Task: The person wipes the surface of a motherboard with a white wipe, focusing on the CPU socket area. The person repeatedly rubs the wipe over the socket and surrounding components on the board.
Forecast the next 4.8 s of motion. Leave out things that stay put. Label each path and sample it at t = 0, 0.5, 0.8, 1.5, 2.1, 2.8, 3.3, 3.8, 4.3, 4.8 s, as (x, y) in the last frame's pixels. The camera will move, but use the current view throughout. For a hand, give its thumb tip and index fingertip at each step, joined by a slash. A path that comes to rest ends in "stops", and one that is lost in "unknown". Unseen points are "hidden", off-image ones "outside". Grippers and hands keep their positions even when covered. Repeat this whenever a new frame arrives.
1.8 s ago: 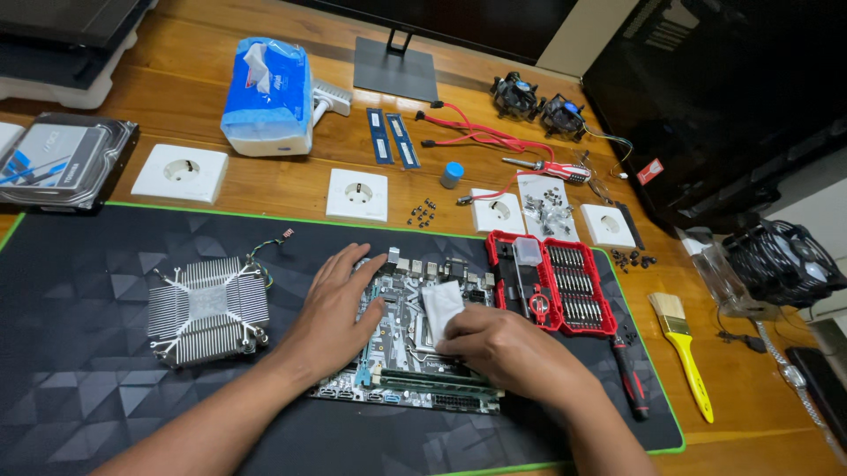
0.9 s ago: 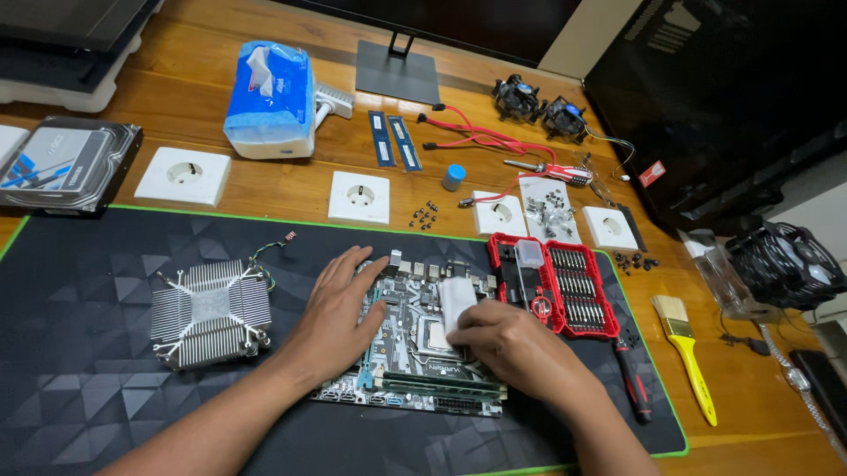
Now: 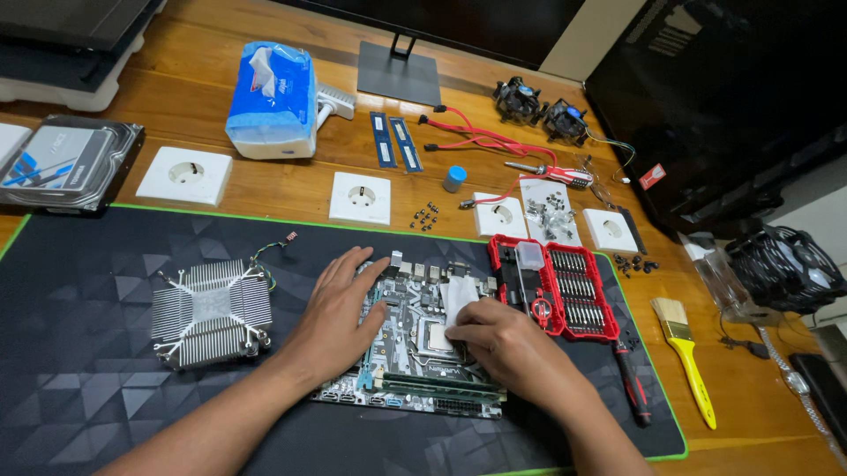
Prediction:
white wipe: (461, 299) (451, 295) (454, 296) (453, 297) (448, 298) (449, 294) (455, 295) (464, 297) (457, 311) (444, 309)
right hand: (467, 338)/(447, 336) (446, 334)/(436, 334) (450, 335)/(439, 335) (450, 338)/(440, 335) (447, 336)/(435, 336) (446, 335)/(431, 330) (453, 334)/(441, 335) (470, 338)/(457, 342) (462, 356)/(450, 356) (452, 348)/(442, 348)

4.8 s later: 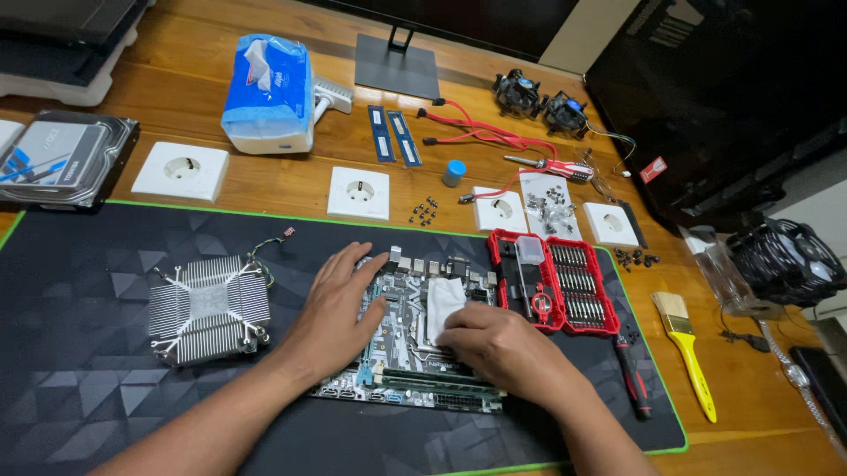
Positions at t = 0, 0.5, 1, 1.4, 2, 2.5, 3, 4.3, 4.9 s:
white wipe: (443, 304) (441, 306) (445, 299) (445, 301) (447, 290) (452, 291) (458, 290) (450, 288) (464, 292)
right hand: (451, 343)/(442, 343) (447, 345)/(436, 347) (450, 340)/(437, 341) (450, 339)/(436, 343) (447, 329)/(432, 327) (450, 329)/(437, 330) (456, 334)/(443, 331) (444, 329)/(433, 327) (465, 334)/(449, 333)

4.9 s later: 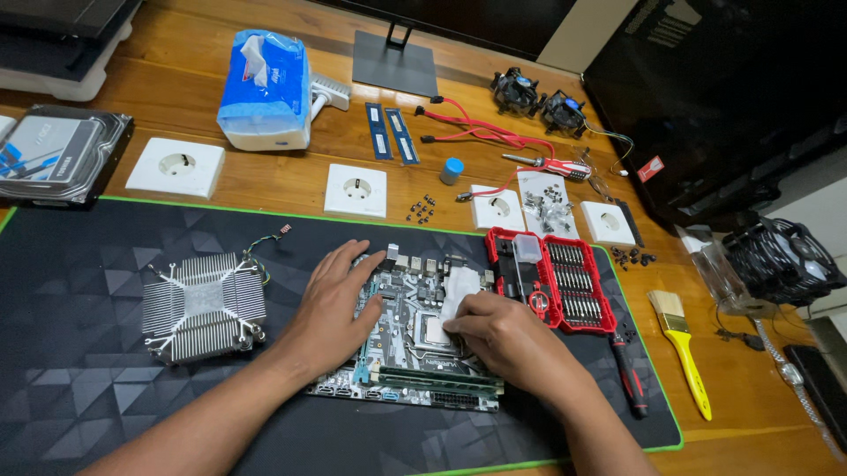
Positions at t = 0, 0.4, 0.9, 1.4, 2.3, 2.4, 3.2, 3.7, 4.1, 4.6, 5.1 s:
white wipe: (461, 290) (460, 291) (448, 284) (449, 289) (440, 303) (440, 303) (449, 287) (444, 286) (454, 299) (458, 288) (442, 288)
right hand: (462, 331)/(446, 330) (460, 331)/(446, 330) (444, 324)/(429, 321) (448, 330)/(435, 329) (446, 344)/(429, 346) (445, 344)/(429, 343) (444, 326)/(433, 326) (443, 326)/(430, 325) (459, 341)/(447, 344) (457, 330)/(443, 326) (439, 328)/(423, 326)

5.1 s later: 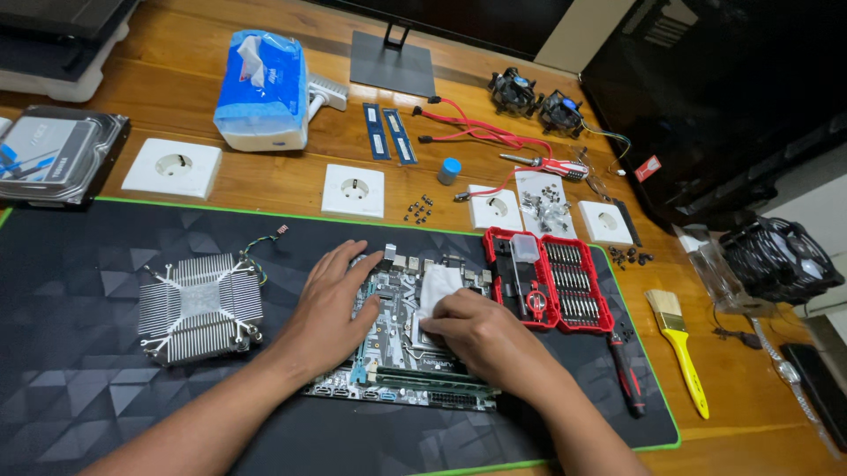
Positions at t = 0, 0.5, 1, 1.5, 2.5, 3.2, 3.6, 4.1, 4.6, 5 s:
white wipe: (439, 288) (437, 286) (439, 287) (437, 286) (446, 288) (427, 304) (425, 305) (443, 307) (451, 301) (449, 304)
right hand: (436, 328)/(420, 326) (436, 327)/(425, 325) (447, 327)/(430, 325) (439, 327)/(428, 323) (454, 330)/(437, 325) (442, 340)/(425, 341) (443, 344)/(425, 343) (463, 350)/(440, 348) (468, 344)/(458, 350) (460, 346)/(453, 355)

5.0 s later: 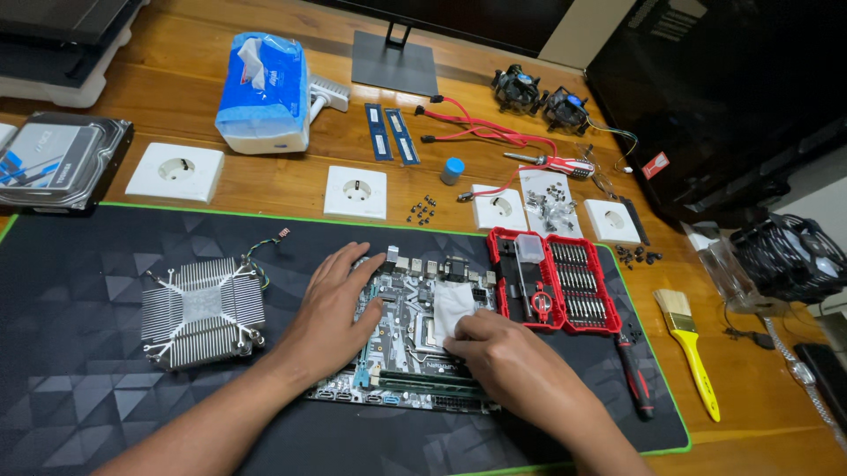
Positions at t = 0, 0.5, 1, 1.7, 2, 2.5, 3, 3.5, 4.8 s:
white wipe: (453, 307) (452, 305) (450, 308) (456, 293) (460, 293) (438, 295) (440, 294) (436, 293) (432, 298)
right hand: (464, 349)/(457, 358) (465, 351)/(446, 346) (463, 352)/(452, 349) (461, 335)/(449, 330) (454, 334)/(447, 327) (443, 331)/(437, 334) (441, 334)/(433, 334) (440, 330)/(429, 328) (437, 334)/(432, 334)

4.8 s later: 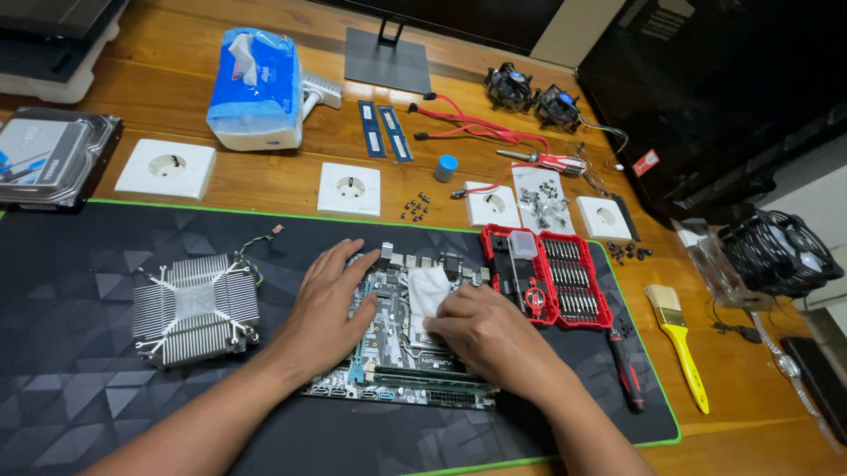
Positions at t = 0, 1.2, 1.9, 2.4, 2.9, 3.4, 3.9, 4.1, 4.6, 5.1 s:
white wipe: (426, 294) (444, 303) (444, 291) (453, 272) (432, 292) (426, 287) (424, 296) (426, 290) (438, 282) (435, 290)
right hand: (431, 330)/(426, 330) (454, 347)/(447, 345) (452, 331)/(438, 328) (473, 302)/(460, 297) (441, 329)/(428, 323) (434, 327)/(422, 318) (438, 333)/(424, 327) (436, 330)/(422, 321) (457, 315)/(447, 312) (438, 329)/(425, 324)

